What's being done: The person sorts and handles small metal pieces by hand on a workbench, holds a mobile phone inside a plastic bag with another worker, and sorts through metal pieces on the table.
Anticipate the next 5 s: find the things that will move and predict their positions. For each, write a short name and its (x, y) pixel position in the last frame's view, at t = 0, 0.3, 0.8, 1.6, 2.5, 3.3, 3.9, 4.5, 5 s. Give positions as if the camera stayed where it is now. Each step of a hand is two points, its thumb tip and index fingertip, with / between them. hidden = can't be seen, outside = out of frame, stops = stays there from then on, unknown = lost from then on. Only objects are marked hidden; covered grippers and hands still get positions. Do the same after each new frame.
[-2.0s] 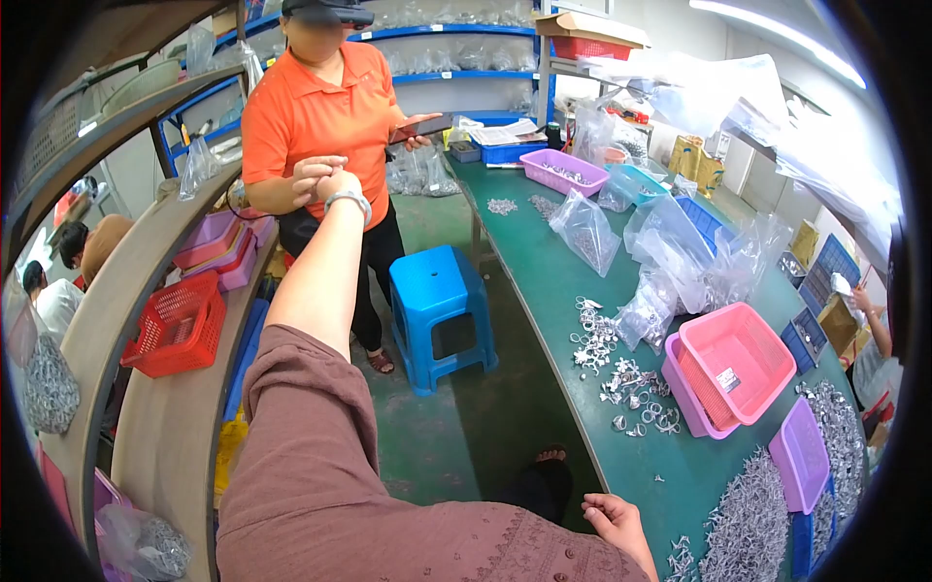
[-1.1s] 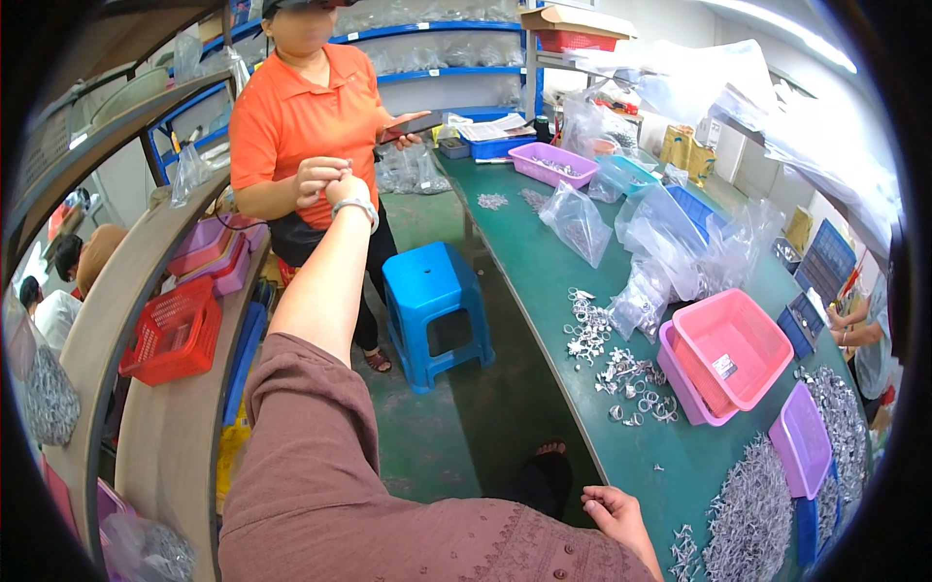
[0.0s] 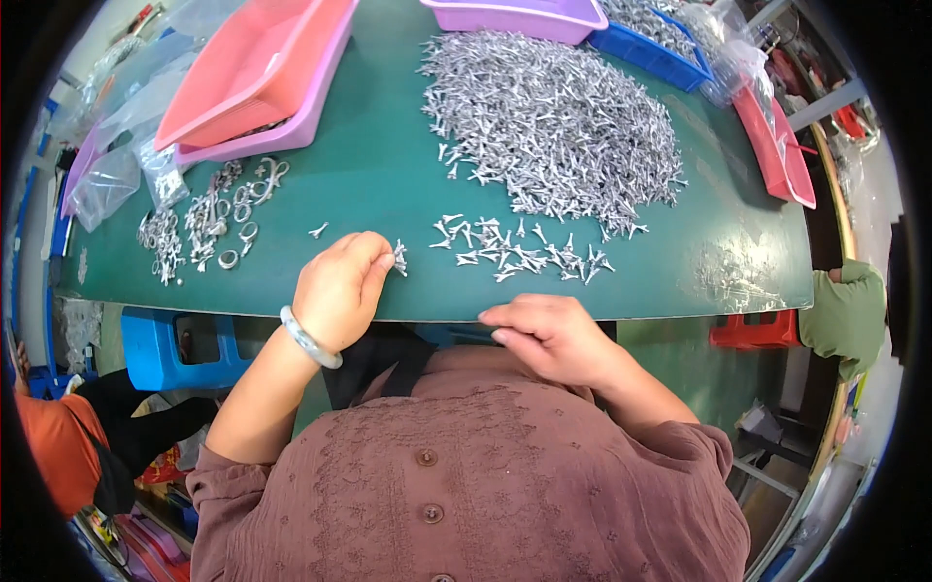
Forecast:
bunch of small silver metal pieces: (399, 258) (409, 242) (412, 241) hidden hidden hidden hidden hidden hidden
bunch of small silver metal pieces: hidden hidden hidden hidden (530, 226) (514, 257) (492, 230) (483, 231) (477, 234)
small silver tower-shaped metal piece: hidden hidden hidden (574, 239) (546, 229) (539, 225) (533, 223) (530, 222) (524, 227)
left hand: (384, 258)/(382, 258) (396, 243)/(391, 240) (408, 242)/(407, 222) (511, 235)/(518, 231) (524, 227)/(527, 221) (508, 261)/(514, 248) (500, 208)/(518, 199) (480, 205)/(497, 207) (473, 210)/(490, 214)
right hand: (500, 335)/(488, 320) (557, 248)/(561, 240) (547, 236)/(544, 233) (577, 236)/(576, 231) (552, 232)/(551, 226) (534, 263)/(534, 252) (546, 227)/(545, 214) (532, 231)/(534, 179) (531, 232)/(532, 176)

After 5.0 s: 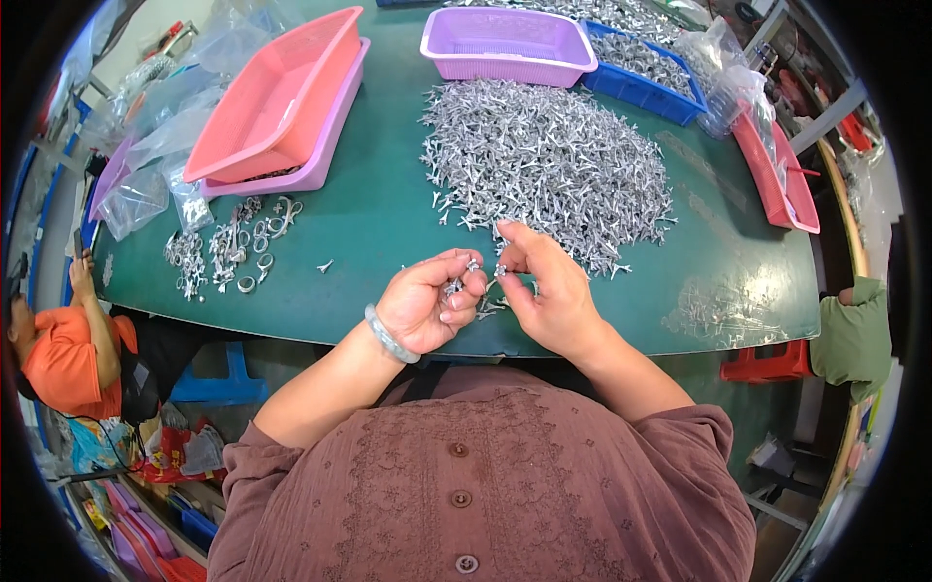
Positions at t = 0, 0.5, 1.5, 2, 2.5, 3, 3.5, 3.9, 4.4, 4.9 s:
bunch of small silver metal pieces: (462, 276) (441, 273) (447, 296) (440, 293) (399, 299) (399, 295) hidden hidden hidden (449, 288)
small silver tower-shaped metal piece: (501, 271) (509, 264) (485, 291) (454, 291) (408, 295) (407, 291) (435, 237) hidden hidden hidden
left hand: (459, 255)/(474, 258) (435, 256)/(446, 261) (436, 294)/(444, 290) (426, 293)/(435, 287) (389, 300)/(398, 290) (390, 296)/(397, 288) (422, 247)/(429, 238) (420, 256)/(422, 247) (454, 304)/(453, 289) (442, 295)/(443, 286)
right hand: (510, 275)/(505, 225) (516, 266)/(509, 252) (493, 290)/(493, 282) (460, 292)/(458, 284) (416, 297)/(411, 288) (416, 294)/(411, 286) (451, 238)/(446, 231) (466, 258)/(465, 251) (478, 273)/(477, 270) (481, 252)/(472, 250)

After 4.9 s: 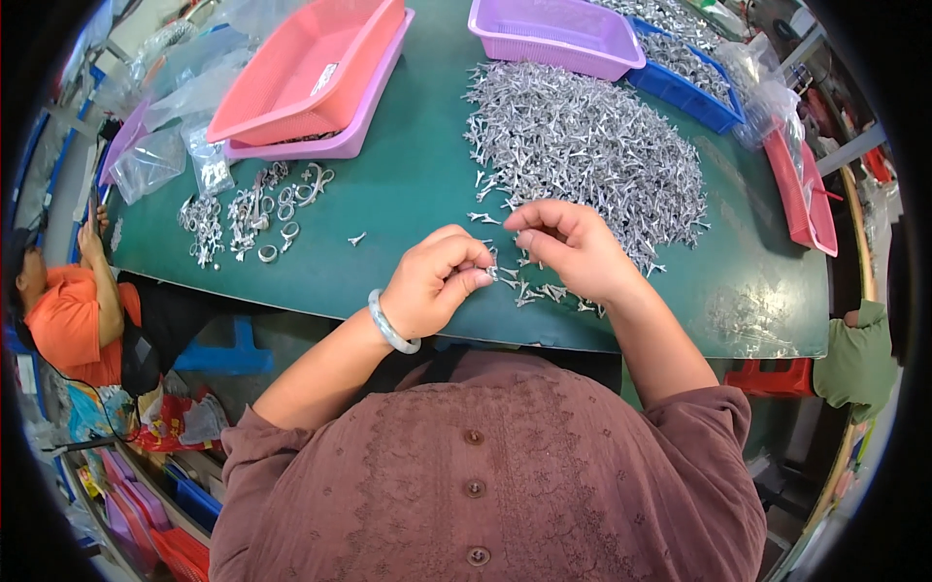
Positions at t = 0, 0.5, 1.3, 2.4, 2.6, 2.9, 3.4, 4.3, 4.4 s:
bunch of small silver metal pieces: (489, 272) (480, 267) (482, 263) (476, 252) (483, 254) (481, 259) (477, 262) (484, 266) (487, 267)
small silver tower-shaped metal piece: (518, 237) (517, 260) (511, 260) (505, 252) (508, 259) (506, 262) (498, 261) hidden hidden
left hand: (482, 278)/(484, 269) (480, 274)/(478, 266) (483, 271)/(481, 261) (475, 259)/(465, 241) (481, 264)/(475, 234) (479, 269)/(478, 255) (479, 271)/(476, 263) (479, 267)/(483, 255) (483, 268)/(487, 255)
right hand: (526, 237)/(517, 235) (530, 241)/(523, 244) (525, 238)/(517, 243) (519, 246)/(511, 250) (522, 253)/(511, 257) (520, 255)/(508, 258) (513, 255)/(503, 259) (561, 265)/(556, 257) (552, 271)/(549, 269)

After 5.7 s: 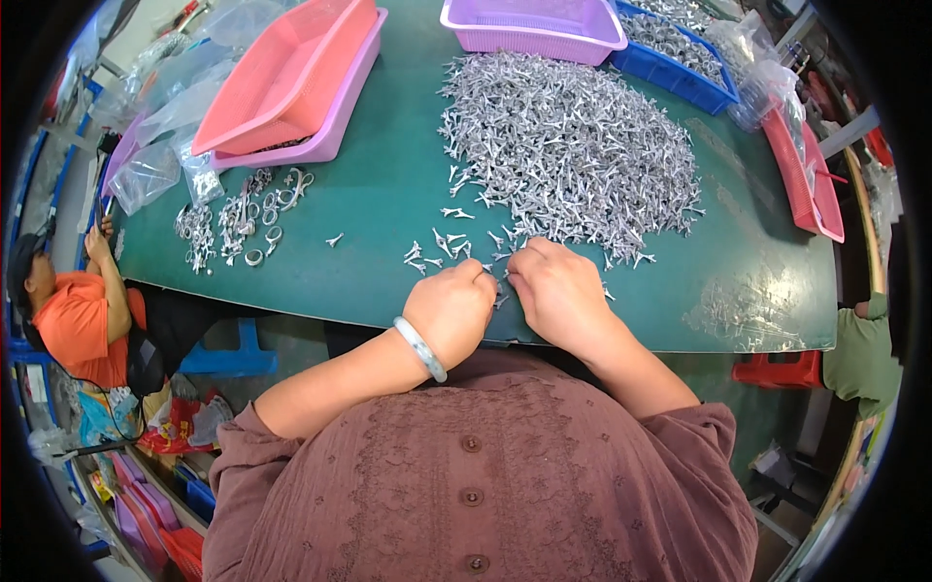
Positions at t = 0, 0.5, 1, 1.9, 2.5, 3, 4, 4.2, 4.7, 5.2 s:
bunch of small silver metal pieces: hidden (500, 285) (495, 287) (475, 274) (418, 265) (352, 246) (360, 251) stops
left hand: (487, 296)/(485, 291) (489, 281)/(493, 278) (488, 286)/(490, 279) (479, 280)/(486, 260) (422, 274)/(423, 272) (358, 254)/(362, 251) unknown
right hand: (519, 277)/(520, 273) (518, 286)/(519, 278) (511, 286)/(512, 277) (494, 277)/(491, 268) (490, 260)/(478, 245) (425, 258)/(428, 243) (427, 287)/(459, 274) (434, 266)/(458, 262) (451, 262)/(453, 261) (440, 257)/(446, 254)

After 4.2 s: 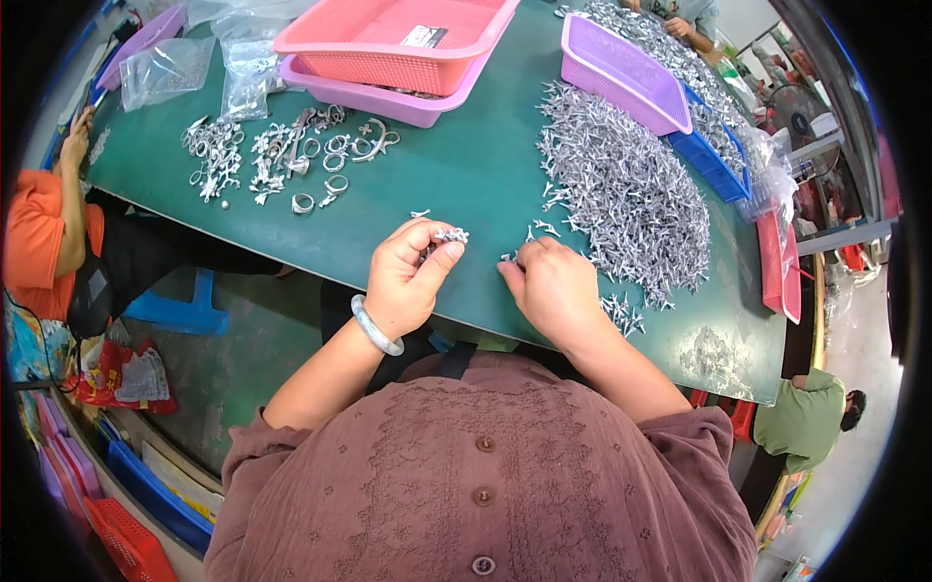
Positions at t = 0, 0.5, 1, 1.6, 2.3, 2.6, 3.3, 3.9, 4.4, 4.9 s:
bunch of small silver metal pieces: (453, 236) (454, 238) (455, 237) (453, 236) (511, 276) (523, 278) (484, 243) (464, 245) hidden hidden
left hand: (455, 246)/(459, 244) (454, 249)/(457, 243) (456, 250)/(459, 245) (455, 249)/(459, 244) (506, 279)/(515, 266) (521, 284)/(531, 270) (476, 252)/(478, 248) (463, 251)/(457, 250) (468, 261)/(481, 238) (479, 208)/(489, 203)
right hand: (506, 268)/(528, 270) (522, 269)/(525, 268) (515, 261)/(519, 260) (502, 261)/(513, 258) (531, 272)/(545, 269) (542, 276)/(556, 274) (512, 255)/(523, 245) (496, 245)/(497, 230) (492, 257)/(486, 242) (726, 273)/(729, 253)

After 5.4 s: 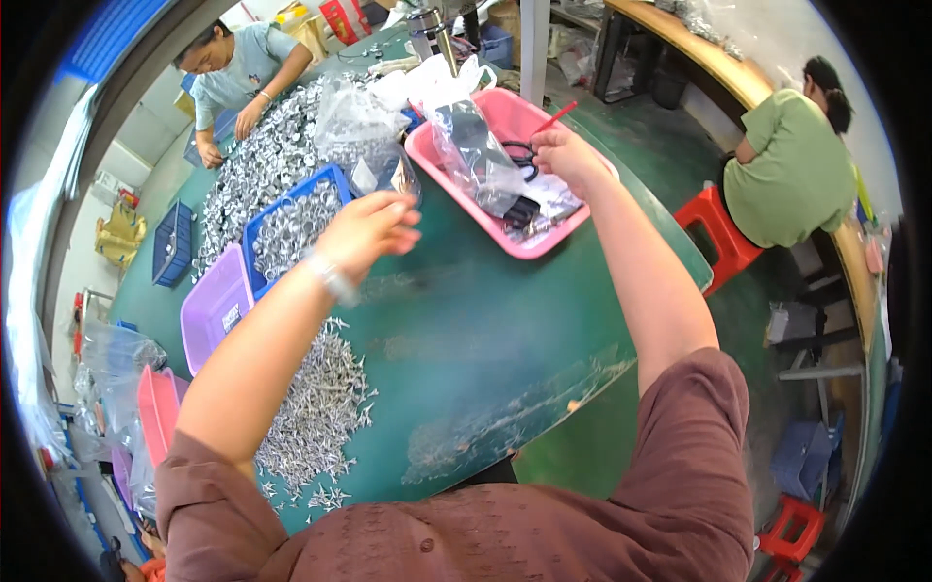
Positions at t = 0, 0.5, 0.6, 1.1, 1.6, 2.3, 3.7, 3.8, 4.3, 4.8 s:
mobile phone in clear plastic bag: (469, 145) (472, 143) (477, 145) (471, 123) (424, 305) (423, 325) stops
left hand: (401, 200)/(413, 205) (448, 143)/(457, 149) (456, 140)/(462, 148) (437, 110)/(458, 103) (384, 297)/(402, 287) (387, 323)/(398, 327) stops
right hand: (534, 152)/(526, 141) (499, 138)/(490, 147) (501, 138)/(494, 148) (551, 111)/(531, 107) (530, 383)/(509, 370) (460, 412)/(440, 387) (486, 390)/(474, 349) (487, 390)/(473, 349) (476, 385)/(454, 348) (504, 418)/(475, 399)

